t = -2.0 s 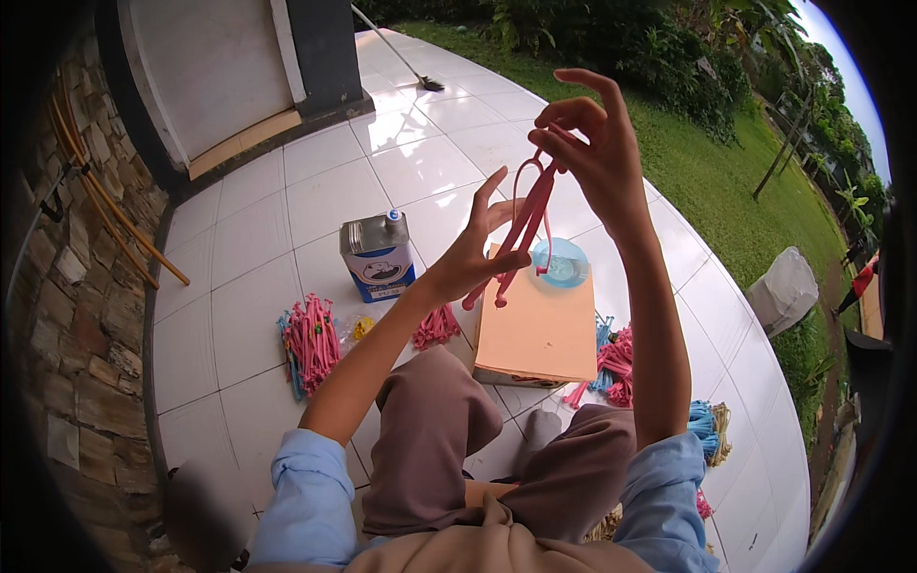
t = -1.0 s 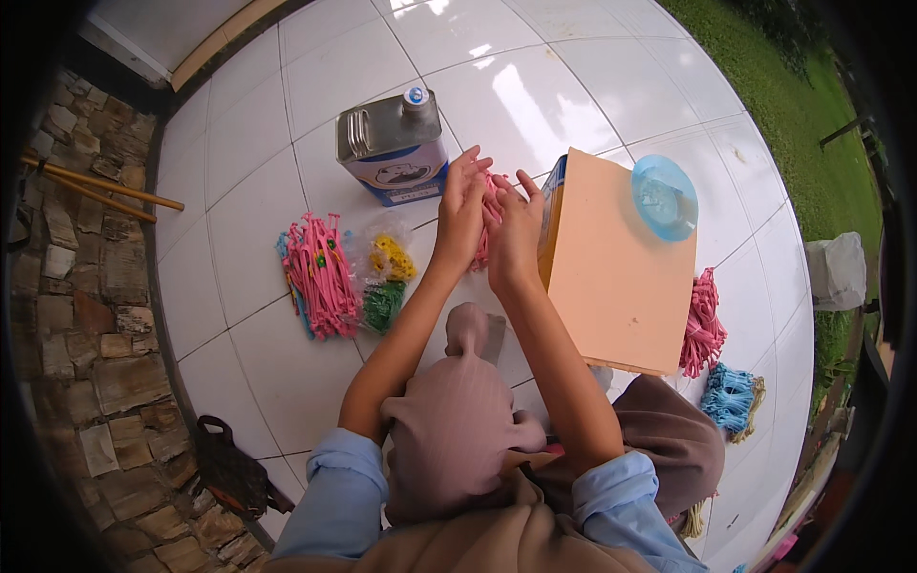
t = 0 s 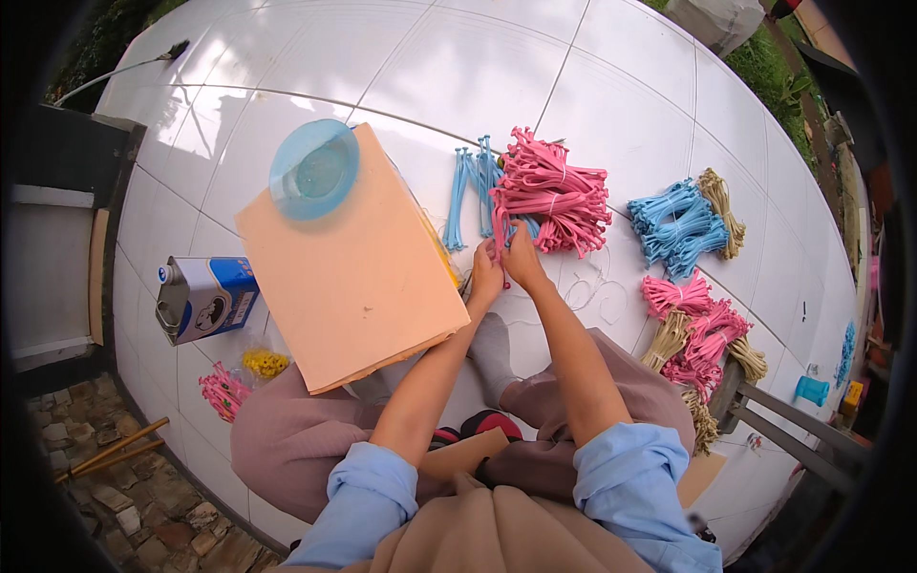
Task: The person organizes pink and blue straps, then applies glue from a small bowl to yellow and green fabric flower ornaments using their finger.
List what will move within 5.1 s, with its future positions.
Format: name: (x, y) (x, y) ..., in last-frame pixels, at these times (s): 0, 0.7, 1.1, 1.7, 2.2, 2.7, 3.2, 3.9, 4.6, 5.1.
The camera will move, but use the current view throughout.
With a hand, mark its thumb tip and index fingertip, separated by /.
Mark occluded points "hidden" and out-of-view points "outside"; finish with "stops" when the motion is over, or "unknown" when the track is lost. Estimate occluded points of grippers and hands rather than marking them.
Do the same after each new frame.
pair of pink straps: (500, 229) (550, 193) (499, 163) (456, 161) (483, 130) (448, 295) (533, 252) (659, 110) (614, 240) (516, 243)
left hand: (494, 254)/(485, 237) (540, 195)/(557, 209) (504, 217)/(507, 193) (411, 252)/(456, 227) (375, 206)/(467, 196) (412, 266)/(285, 135) (426, 297)/(401, 263) (334, 383)/(257, 180) (594, 235)/(590, 208) (452, 245)/(455, 221)
right hand: (502, 243)/(510, 222) (546, 202)/(581, 166) (511, 241)/(567, 140) (553, 243)/(626, 138) (514, 233)/(597, 125) (503, 340)/(511, 178) (666, 237)/(752, 89) (623, 124)/(594, 45) (595, 271)/(594, 195) (541, 257)/(547, 173)

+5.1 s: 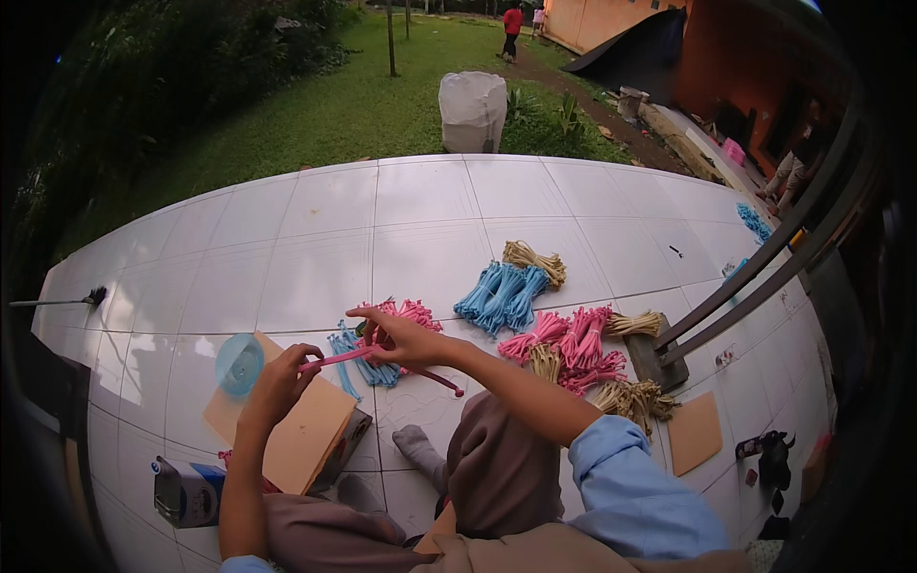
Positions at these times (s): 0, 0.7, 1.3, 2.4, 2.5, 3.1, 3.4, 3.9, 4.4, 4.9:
pair of pink straps: (351, 355) (290, 390) (289, 379) (293, 381) (294, 382) (291, 376) (292, 379) stops
left hand: (318, 369)/(315, 357) (280, 419)/(276, 406) (284, 415)/(284, 390) (286, 413)/(284, 387) (289, 414)/(284, 389) (288, 410)/(284, 385) (290, 409)/(287, 386) (288, 410)/(287, 385) (288, 410)/(286, 384) (292, 400)/(281, 380)
right hand: (370, 356)/(348, 314) (305, 371)/(279, 346) (306, 360)/(282, 332) (323, 363)/(296, 376) (325, 363)/(297, 376) (278, 359)/(253, 354) (270, 363)/(250, 367) (304, 362)/(291, 366) (310, 364)/(295, 369) (328, 355)/(310, 339)

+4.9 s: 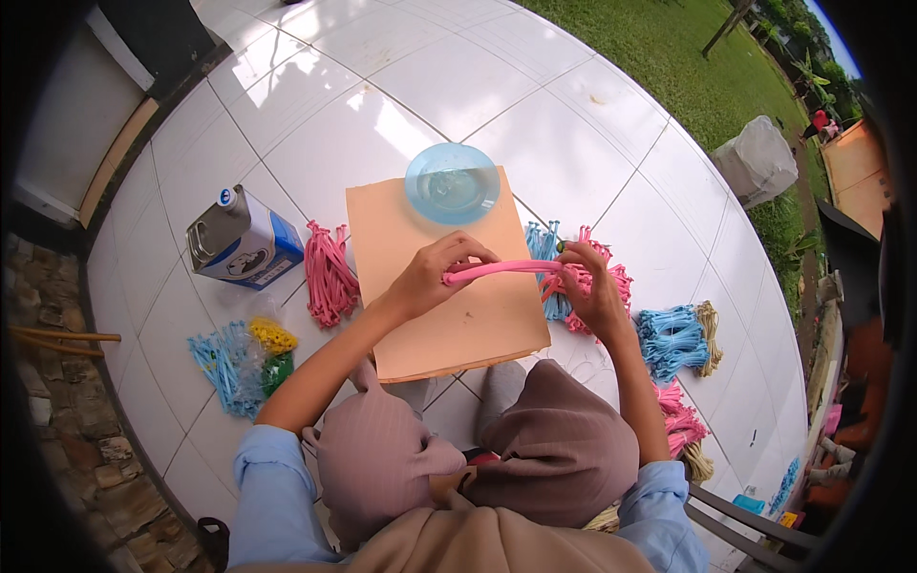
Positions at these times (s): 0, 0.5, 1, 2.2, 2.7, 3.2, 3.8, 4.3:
pair of pink straps: (507, 266) (660, 244) (660, 231) (582, 230) (585, 254) (506, 258) (496, 258) (492, 260)
left hand: (487, 276)/(500, 249) (582, 282)/(650, 358) (600, 264)/(605, 242) (592, 214)/(581, 199) (489, 228)/(491, 199) (429, 271)/(469, 264) stops
right hand: (566, 272)/(572, 244) (688, 205)/(716, 129) (642, 314)/(643, 205) (607, 290)/(583, 260) (695, 232)/(685, 223) (551, 215)/(547, 218) (536, 216)/(529, 214) (544, 252)/(516, 232)

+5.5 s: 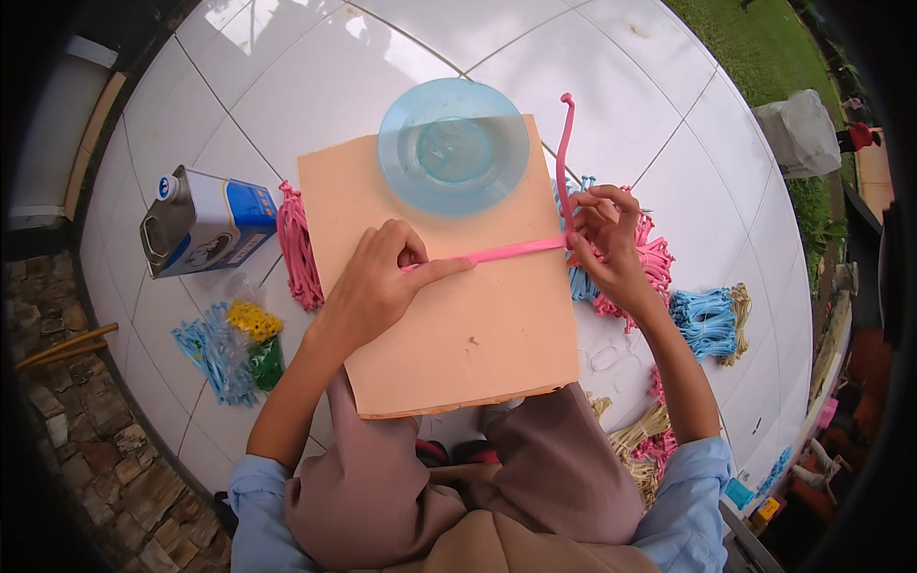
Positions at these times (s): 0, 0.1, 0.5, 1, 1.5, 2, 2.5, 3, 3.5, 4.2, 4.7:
pair of pink straps: (510, 251) (519, 253) (675, 486) (180, 546) (261, 307) (312, 241) hidden hidden hidden hidden hidden
plastic bag of yellow flowers: (252, 318) (252, 318) (252, 318) (252, 318) (252, 318) (252, 318) (252, 318) (256, 304) (263, 288) (284, 293) (286, 296)
left hand: (427, 274)/(464, 262) (435, 277)/(467, 266) (249, 464)/(147, 277) unknown
right hand: (575, 233)/(590, 190) (580, 243)/(600, 195) (771, 491)/(872, 342) unknown

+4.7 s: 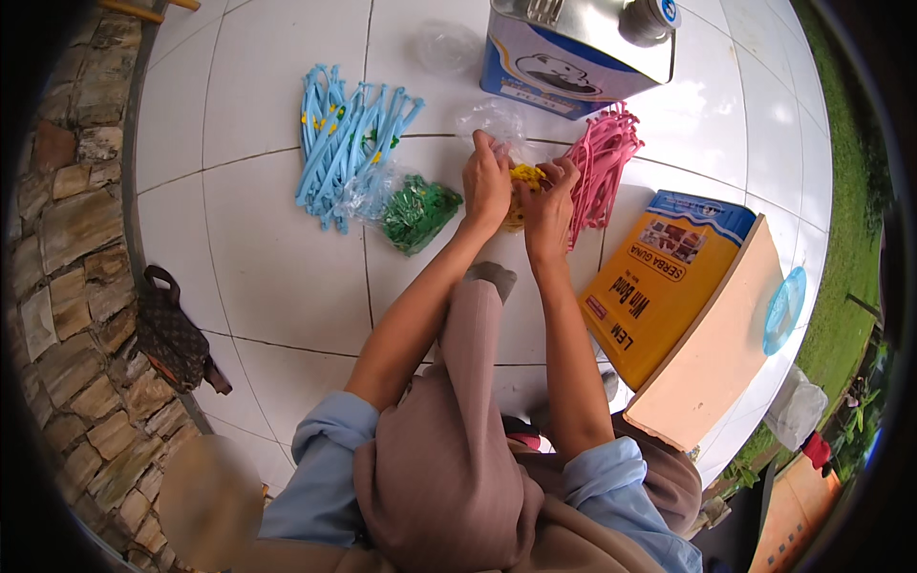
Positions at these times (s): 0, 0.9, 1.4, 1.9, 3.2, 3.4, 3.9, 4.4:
yellow fabric flower: hidden (568, 177) hidden (748, 495) (744, 507) stops
yellow fabric flower: hidden hidden hidden hidden hidden (755, 338) (763, 366) (733, 351)
left hand: (511, 147)/(495, 144) (535, 181)/(540, 157) (718, 289)/(720, 266) (705, 325)/(710, 306) (722, 334)/(735, 312) (750, 349)/(759, 323) (761, 372)/(765, 346) (737, 349)/(741, 339)
right hand: (524, 182)/(557, 159) (549, 179)/(580, 177) (735, 307)/(777, 301) (715, 338)/(742, 313) (732, 336)/(756, 321) (751, 347)/(772, 327) (762, 391)/(783, 359) (729, 352)/(752, 337)

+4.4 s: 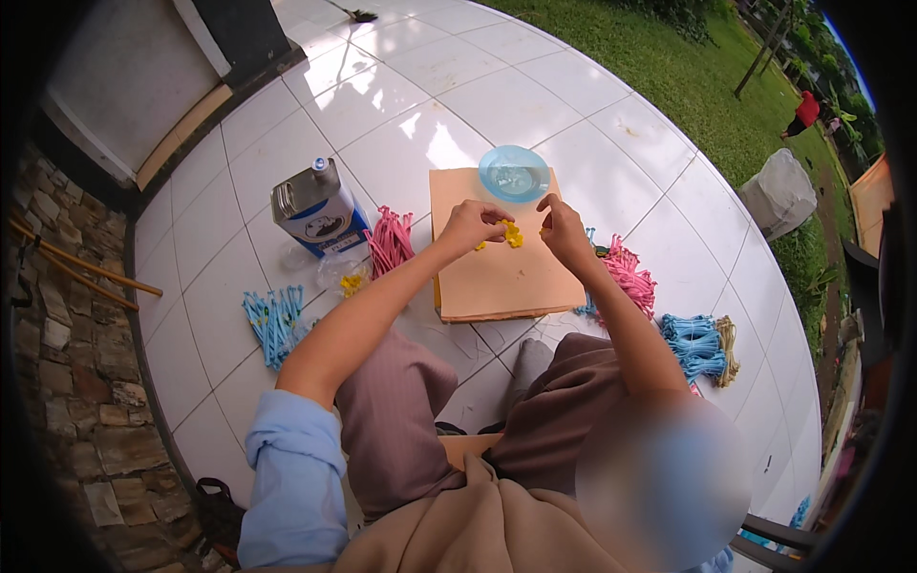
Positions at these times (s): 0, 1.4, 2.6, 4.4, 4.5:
yellow fabric flower: (510, 229) (514, 263) (520, 205) (519, 256) (519, 256)
left hand: (505, 225)/(510, 219) (492, 251)/(496, 248) (509, 201)/(514, 199) (513, 244)/(514, 237) (513, 246)/(513, 239)
right hand: (540, 233)/(538, 209) (518, 264)/(520, 235) (523, 205)/(536, 190) (533, 244)/(535, 225) (532, 244)/(534, 225)

